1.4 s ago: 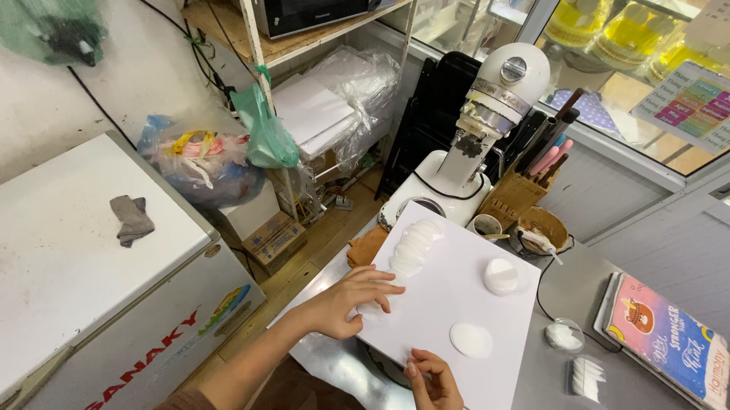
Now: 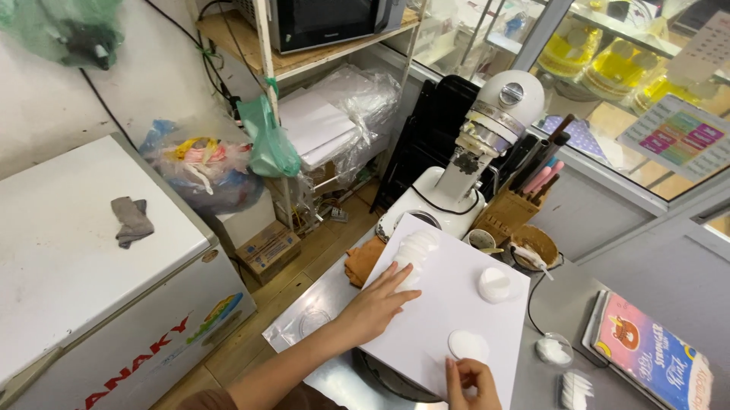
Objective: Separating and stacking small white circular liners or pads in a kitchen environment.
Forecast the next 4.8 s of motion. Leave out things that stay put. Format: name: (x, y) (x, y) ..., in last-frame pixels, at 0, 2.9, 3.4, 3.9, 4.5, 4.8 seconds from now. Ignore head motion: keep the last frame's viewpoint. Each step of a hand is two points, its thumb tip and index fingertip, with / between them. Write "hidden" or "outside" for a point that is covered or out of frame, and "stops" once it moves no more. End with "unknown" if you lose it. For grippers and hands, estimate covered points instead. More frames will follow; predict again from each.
small bunch of white round liners: (468, 345) (480, 375) (462, 392) outside (456, 401) (455, 395)
fanned bunch of white round liners: (401, 277) (415, 301) stops
left hand: (399, 310)/(417, 295) (483, 395)/(502, 340) outside/(461, 370) outside/(458, 403) outside/(454, 399) outside/(461, 393)

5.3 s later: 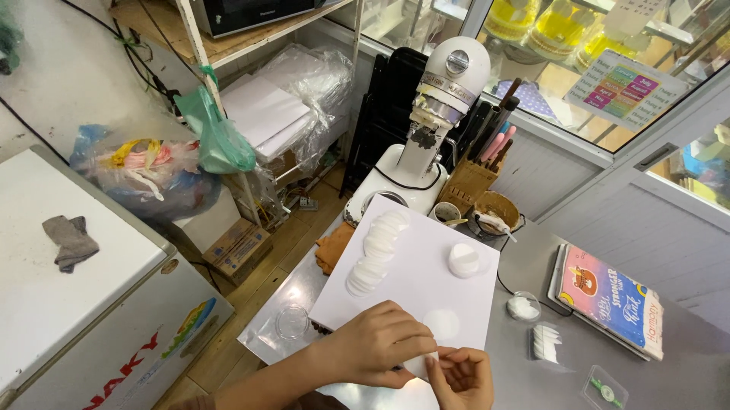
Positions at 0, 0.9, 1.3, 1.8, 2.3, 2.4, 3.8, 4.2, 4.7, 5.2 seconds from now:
small bunch of white round liners: (420, 364) (424, 369) (424, 371) (429, 365) (426, 349) (426, 352) (427, 340) (421, 340) (411, 352) (419, 356)
left hand: (411, 377)/(427, 346) (411, 392)/(415, 367) (414, 394)/(416, 370) (420, 360)/(409, 347) (418, 344)/(423, 327) (419, 346)/(425, 326) (422, 335)/(419, 333) (417, 344)/(421, 331) (402, 340)/(405, 342) (419, 356)/(416, 345)
right hand: (433, 361)/(452, 358) (429, 379)/(427, 367) (433, 383)/(430, 369) (435, 368)/(428, 367) (426, 352)/(426, 355) (427, 352)/(426, 356) (425, 347)/(430, 345) (423, 350)/(426, 346) (412, 356)/(416, 354) (421, 359)/(428, 353)

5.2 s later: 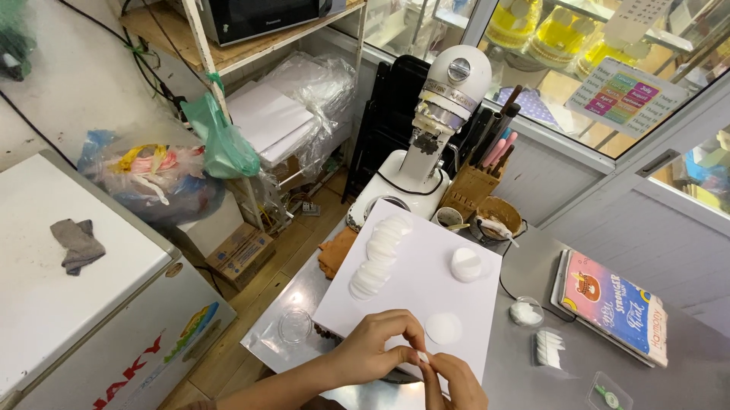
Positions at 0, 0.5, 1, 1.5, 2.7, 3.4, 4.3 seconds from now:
small bunch of white round liners: (421, 358) (417, 366) (420, 370) (418, 371) (438, 373) (427, 360) (422, 396)
left hand: (420, 357)/(417, 346) (412, 355)/(410, 356) (408, 358)/(410, 358) (407, 359)/(410, 359) (419, 353)/(424, 356) (415, 352)/(415, 346) (415, 390)/(410, 379)
right hand: (423, 361)/(430, 355) (415, 367)/(424, 365) (415, 371)/(426, 365) (417, 372)/(425, 367) (442, 377)/(443, 369) (445, 377)/(440, 356) (427, 379)/(437, 391)

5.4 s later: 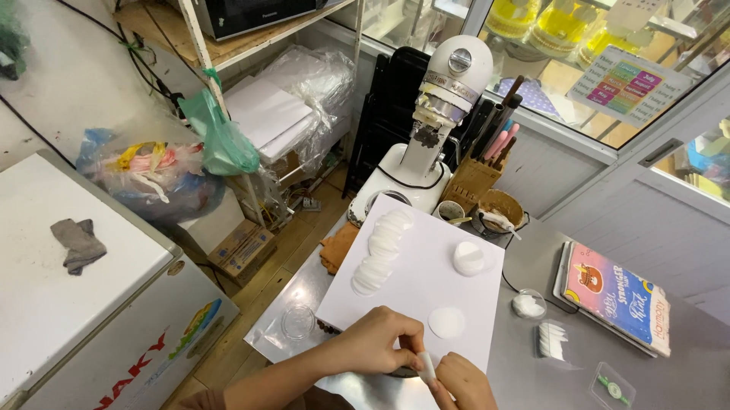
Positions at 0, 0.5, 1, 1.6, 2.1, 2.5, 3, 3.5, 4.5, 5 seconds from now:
small bunch of white round liners: (427, 367) (436, 355) (444, 349) (434, 352) (433, 357) (437, 358) (437, 357) (439, 359) (435, 366) (437, 365)
left hand: (420, 368)/(413, 357) (426, 354)/(420, 346) (433, 350)/(437, 330) (416, 335)/(425, 339) (419, 344)/(424, 347) (426, 348)/(425, 345) (423, 348)/(423, 347) (428, 351)/(436, 348) (427, 355)/(430, 356) (429, 361)/(429, 356)
right hand: (426, 379)/(443, 384) (434, 379)/(439, 368) (447, 356)/(452, 351) (438, 359)/(439, 353) (430, 359)/(432, 354) (435, 361)/(436, 355) (437, 361)/(437, 354) (443, 363)/(443, 357) (435, 371)/(441, 363) (435, 374)/(442, 362)

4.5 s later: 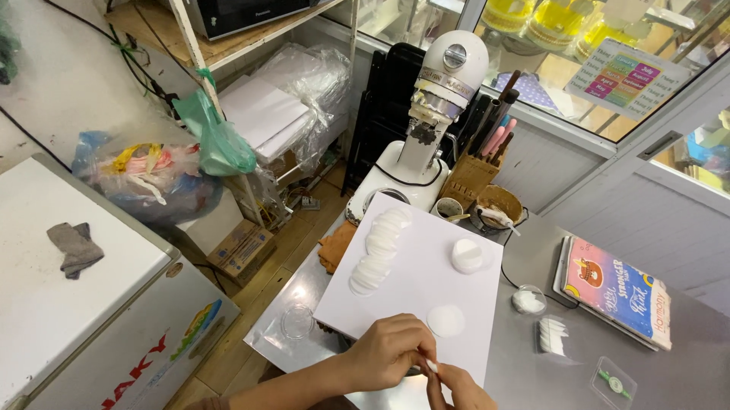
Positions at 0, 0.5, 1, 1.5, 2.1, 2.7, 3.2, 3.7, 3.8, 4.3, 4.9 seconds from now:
small bunch of white round liners: (431, 366) (433, 365) (437, 368) (427, 363) (421, 371) (378, 346) (343, 332) (357, 335) (353, 336) (345, 293) (345, 298)
left hand: (422, 355)/(425, 356) (424, 361)/(424, 356) (420, 359)/(423, 356) (417, 388)/(442, 344) (415, 400)/(437, 348) (375, 376)/(381, 329) (343, 356)/(343, 303) (357, 359)/(358, 317) (356, 357)/(355, 315) (360, 308)/(340, 273) (357, 313)/(339, 283)
right hand: (432, 371)/(438, 362) (432, 373)/(439, 362) (439, 371)/(439, 365) (434, 366)/(436, 372) (425, 379)/(435, 373) (388, 353)/(397, 348) (353, 348)/(360, 341) (376, 339)/(375, 329) (374, 340)/(371, 331) (363, 347)/(369, 330) (367, 351)/(371, 335)

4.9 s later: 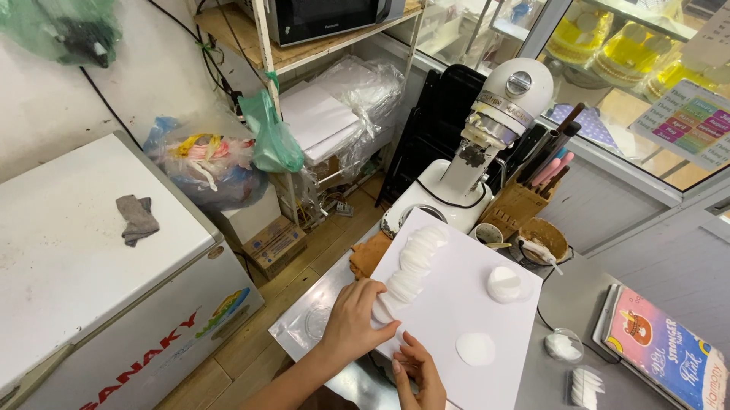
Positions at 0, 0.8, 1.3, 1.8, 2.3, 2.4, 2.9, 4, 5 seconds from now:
small bunch of white round liners: (387, 306) (389, 299) (398, 296) (392, 301) (395, 293) (395, 290) (397, 284) (393, 299) (393, 299)
thin stack of white round liners: (476, 348) (476, 348) (476, 348) (476, 348) (476, 348) (476, 348) (476, 348) (481, 348) (480, 396)
fanned bunch of white round liners: (403, 287) (403, 287) (403, 287) (402, 287) (403, 281) (403, 278) (405, 272) (400, 282) (400, 282)
left hand: (396, 324)/(383, 291) (396, 315)/(383, 280) (407, 322)/(390, 275) (388, 317)/(386, 275) (386, 308)/(383, 261) (388, 304)/(382, 259) (391, 298)/(386, 251) (473, 356)/(493, 330) outside/(486, 391)
right hand: (397, 364)/(403, 349) (399, 363)/(405, 348) (405, 354)/(415, 334) (399, 333)/(417, 307) (397, 322)/(427, 288) (398, 319)/(433, 285) (418, 303)/(454, 267) (527, 404)/(539, 388) (509, 409)/(485, 379)

